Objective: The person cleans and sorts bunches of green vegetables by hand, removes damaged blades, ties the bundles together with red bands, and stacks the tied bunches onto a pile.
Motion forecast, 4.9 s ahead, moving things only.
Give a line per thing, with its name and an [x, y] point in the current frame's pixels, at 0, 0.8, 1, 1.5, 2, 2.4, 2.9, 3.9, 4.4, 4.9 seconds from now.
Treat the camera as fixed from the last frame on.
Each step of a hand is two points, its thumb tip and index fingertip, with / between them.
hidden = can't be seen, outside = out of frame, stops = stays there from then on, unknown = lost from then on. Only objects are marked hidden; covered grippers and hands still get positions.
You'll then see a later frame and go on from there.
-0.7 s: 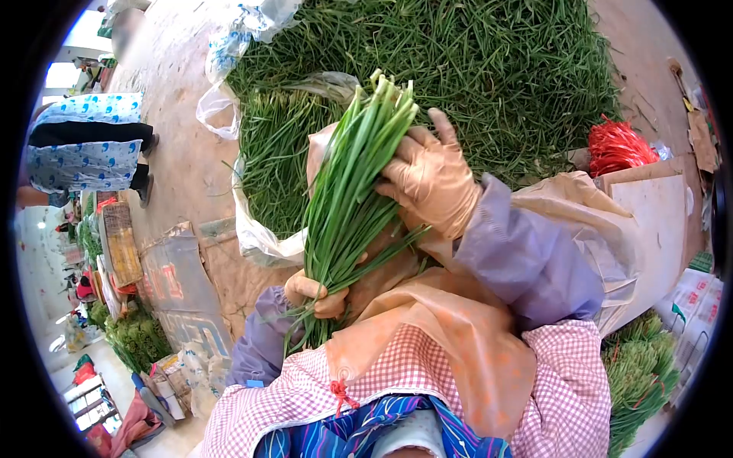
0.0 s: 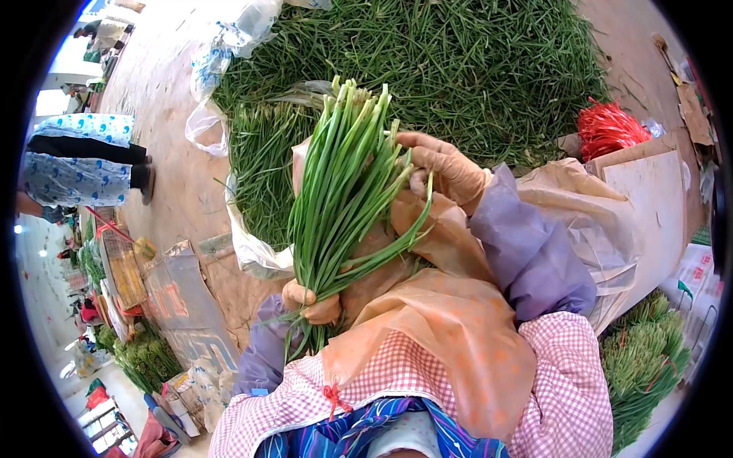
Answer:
right hand: [413, 153]/[399, 144] [396, 128]/[392, 129] [472, 72]/[464, 77] [366, 140]/[360, 131] [441, 161]/[439, 142] [405, 205]/[389, 189] [398, 193]/[397, 178] [424, 117]/[417, 126] [447, 121]/[441, 107] [447, 115]/[439, 112]

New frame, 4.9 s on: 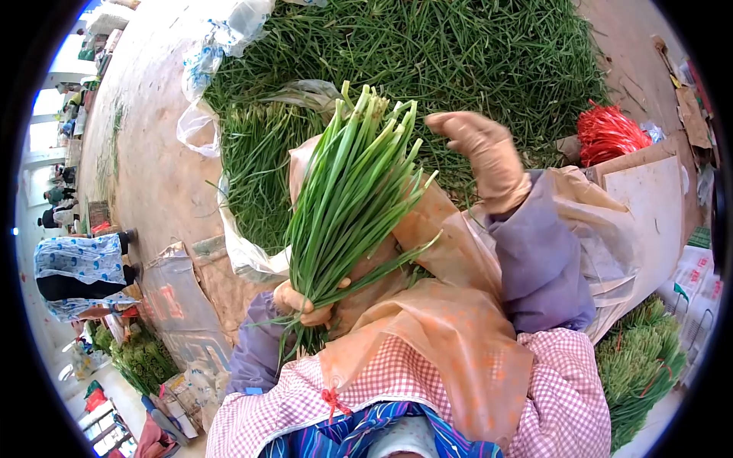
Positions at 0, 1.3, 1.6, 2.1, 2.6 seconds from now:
bunch of green chives: [346, 204] [374, 228] [360, 230] [369, 208] [375, 205]
left hand: [302, 308]/[348, 281] [334, 316]/[346, 298] [318, 308]/[328, 271] [304, 279]/[303, 215] [309, 282]/[300, 218]
right hand: [448, 123]/[438, 118] [454, 132]/[451, 101] [430, 152]/[428, 137] [549, 103]/[552, 95] [500, 127]/[504, 118]

